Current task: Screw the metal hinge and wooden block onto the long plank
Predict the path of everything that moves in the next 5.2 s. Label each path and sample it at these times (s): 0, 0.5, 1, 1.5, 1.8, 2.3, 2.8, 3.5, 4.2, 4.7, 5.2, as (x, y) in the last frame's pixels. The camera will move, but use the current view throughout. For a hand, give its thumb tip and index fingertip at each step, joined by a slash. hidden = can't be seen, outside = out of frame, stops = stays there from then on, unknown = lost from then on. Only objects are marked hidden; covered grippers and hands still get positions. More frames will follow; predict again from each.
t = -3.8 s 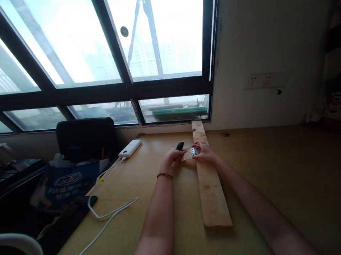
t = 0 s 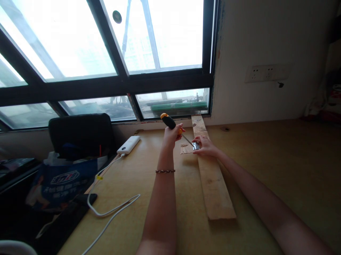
black and yellow screwdriver: (176, 130) (177, 129) (178, 128) (179, 127) (180, 127) (181, 128) (182, 128) (183, 126) (188, 127) stops
left hand: (183, 124)/(182, 129) (183, 124)/(182, 129) (185, 125)/(181, 128) (186, 127)/(178, 126) (186, 128)/(178, 123) (190, 123)/(180, 120) (188, 126)/(179, 120) (187, 125)/(180, 117) (197, 122)/(190, 121) (193, 124)/(187, 122) (197, 126)/(186, 126)

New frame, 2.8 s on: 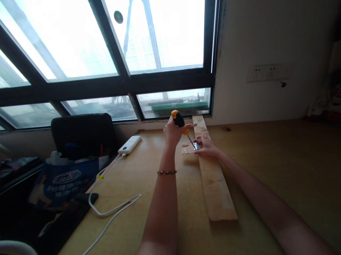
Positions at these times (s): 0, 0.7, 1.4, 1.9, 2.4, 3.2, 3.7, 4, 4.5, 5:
black and yellow screwdriver: (183, 127) (184, 126) (189, 127) (189, 127) (189, 128) (188, 128) (188, 130) (189, 128) (187, 131) (193, 135)
left hand: (189, 126)/(180, 120) (188, 125)/(181, 117) (199, 122)/(191, 121) (195, 124)/(188, 122) (198, 126)/(187, 126) (194, 126)/(186, 119) (195, 127)/(186, 121) (195, 123)/(191, 121) (195, 132)/(189, 123) (196, 141)/(197, 134)

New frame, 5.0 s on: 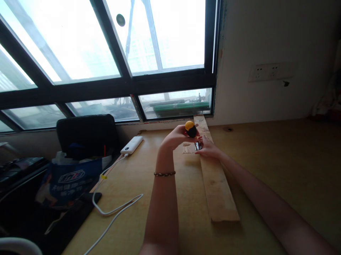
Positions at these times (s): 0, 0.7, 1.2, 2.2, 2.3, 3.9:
black and yellow screwdriver: (194, 135) (177, 128) (178, 129) (183, 128) (184, 128) (189, 131)
left hand: (198, 141)/(199, 134) (182, 124)/(176, 125) (184, 125)/(177, 125) (190, 125)/(183, 124) (191, 125)/(183, 125) (194, 132)/(189, 126)
right hand: (195, 153)/(197, 140) (196, 153)/(197, 141) (196, 154)/(195, 141) (201, 150)/(201, 138) (201, 150)/(202, 138) (205, 148)/(202, 139)

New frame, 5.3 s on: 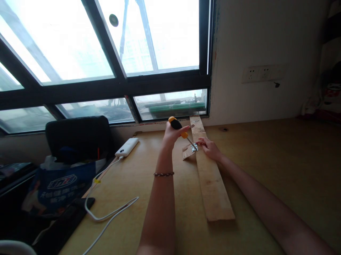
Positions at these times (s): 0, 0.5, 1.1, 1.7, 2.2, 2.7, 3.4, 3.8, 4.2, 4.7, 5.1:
black and yellow screwdriver: (181, 131) (184, 131) (182, 131) (188, 138) (181, 130) (183, 131) (183, 131) stops
left hand: (188, 128)/(179, 123) (191, 129)/(185, 127) (188, 129)/(178, 124) (193, 147)/(195, 138) (185, 131)/(182, 122) (185, 132)/(182, 125) (186, 131)/(182, 125) (187, 132)/(184, 125) (187, 131)/(184, 126) (188, 131)/(184, 125) (190, 131)/(185, 125)

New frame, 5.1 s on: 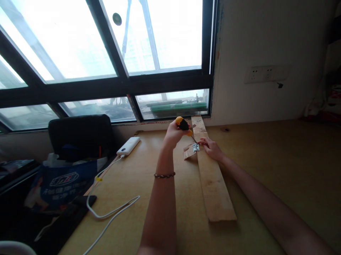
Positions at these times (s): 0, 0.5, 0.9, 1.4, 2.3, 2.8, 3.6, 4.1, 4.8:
black and yellow screwdriver: (188, 130) (188, 130) (188, 128) (195, 127) (195, 128) (192, 125) (200, 134) (197, 127) (222, 177)
left hand: (192, 131)/(188, 124) (192, 131)/(188, 124) (192, 128)/(187, 120) (200, 128)/(195, 118) (203, 128)/(193, 120) (197, 126)/(193, 123) (204, 140)/(202, 130) (200, 132)/(200, 123) (221, 182)/(231, 179)
right hand: (204, 145)/(199, 140) (204, 145)/(199, 140) (205, 146)/(199, 140) (205, 147)/(199, 140) (205, 145)/(201, 138) (206, 145)/(201, 138) (205, 145)/(200, 139) (205, 145)/(200, 138) (231, 172)/(217, 169)

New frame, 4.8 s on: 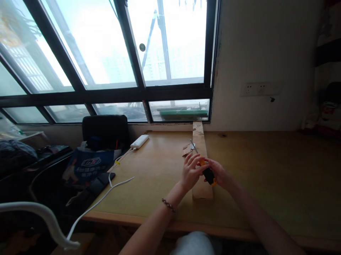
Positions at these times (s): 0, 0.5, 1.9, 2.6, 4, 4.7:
black and yellow screwdriver: (204, 165) (220, 157) (224, 164) (226, 163) stops
small wooden block with metal hinge: (188, 150) (188, 150) (188, 150) (188, 150) (189, 143) (197, 144)
left hand: (203, 169)/(210, 167) (193, 161)/(194, 162) (191, 159)/(190, 166) (191, 159)/(192, 163) (189, 151)/(187, 145) (194, 153)/(190, 145)
right hand: (209, 161)/(201, 160) (217, 157)/(217, 153) (224, 166)/(225, 160) (224, 163)/(226, 161) (197, 157)/(195, 151) (199, 155)/(200, 146)

